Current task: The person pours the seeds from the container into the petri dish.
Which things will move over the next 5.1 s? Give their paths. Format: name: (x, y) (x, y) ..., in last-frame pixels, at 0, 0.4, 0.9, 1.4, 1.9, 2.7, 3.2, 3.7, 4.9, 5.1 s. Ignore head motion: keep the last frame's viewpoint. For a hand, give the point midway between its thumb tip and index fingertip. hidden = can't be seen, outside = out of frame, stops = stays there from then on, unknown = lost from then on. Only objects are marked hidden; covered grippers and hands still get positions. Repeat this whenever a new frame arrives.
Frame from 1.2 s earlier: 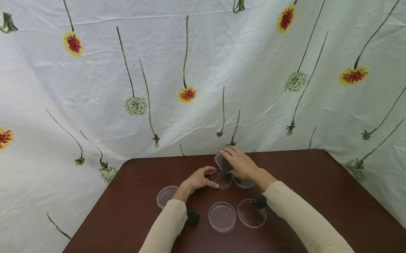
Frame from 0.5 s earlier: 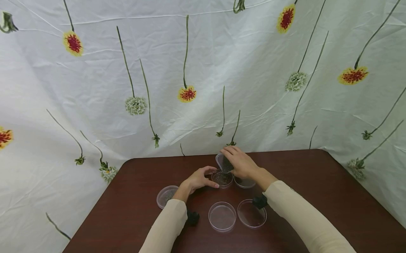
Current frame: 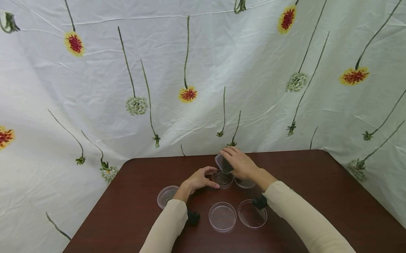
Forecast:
clear square plastic seed container: (225, 163) (226, 162) (228, 159) (229, 158) (231, 158) (257, 159) (288, 168) (298, 180) stops
right hand: (217, 162) (217, 161) (219, 155) (221, 151) (226, 150) (250, 151) (280, 162) (290, 173) (287, 157) (282, 155)

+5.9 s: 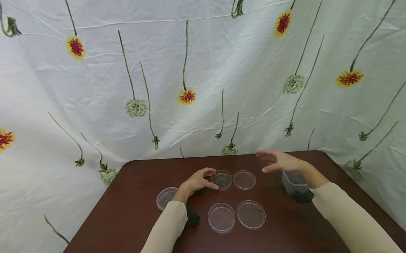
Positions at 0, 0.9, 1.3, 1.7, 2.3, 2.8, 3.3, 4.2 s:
clear round petri dish lid: (244, 180) (244, 180) (244, 179) (244, 180) (238, 174) (225, 174) (221, 176) (221, 178)
right hand: (252, 161) (238, 175) (238, 180) (236, 180) (226, 172) (216, 172) (215, 175) (216, 178)

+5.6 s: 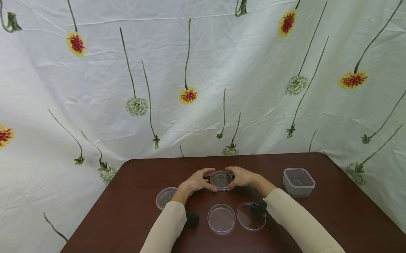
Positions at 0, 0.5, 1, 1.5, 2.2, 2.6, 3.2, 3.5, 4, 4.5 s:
left hand: (208, 178) (209, 178) (208, 174) (206, 169) (208, 172) (207, 175) (204, 180) (206, 187) (206, 197) (205, 204)
right hand: (218, 178) (220, 175) (223, 171) (230, 166) (239, 163) (244, 163) (253, 163) (258, 163) (268, 162) (277, 162)

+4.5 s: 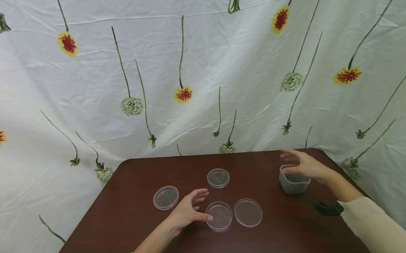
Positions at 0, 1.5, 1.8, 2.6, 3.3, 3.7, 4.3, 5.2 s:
clear square plastic seed container: (294, 180) (294, 180) (294, 179) (294, 180) (296, 177) (294, 175) (289, 173) (284, 168)
left hand: (202, 202) (205, 213) stops
right hand: (273, 159) (288, 173) (287, 173) (287, 173) (288, 170) (286, 168) (280, 165) (275, 160)

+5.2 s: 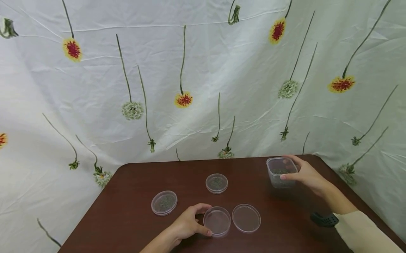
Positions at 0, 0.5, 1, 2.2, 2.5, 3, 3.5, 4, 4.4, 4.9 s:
clear square plastic seed container: (282, 172) (278, 171) (272, 170) (252, 172) (246, 173) (239, 177) (235, 182) (230, 189) (228, 193) (226, 196)
right hand: (273, 164) (269, 162) (263, 162) (243, 167) (237, 170) (229, 175) (224, 182) (219, 189) (217, 194) (216, 197)

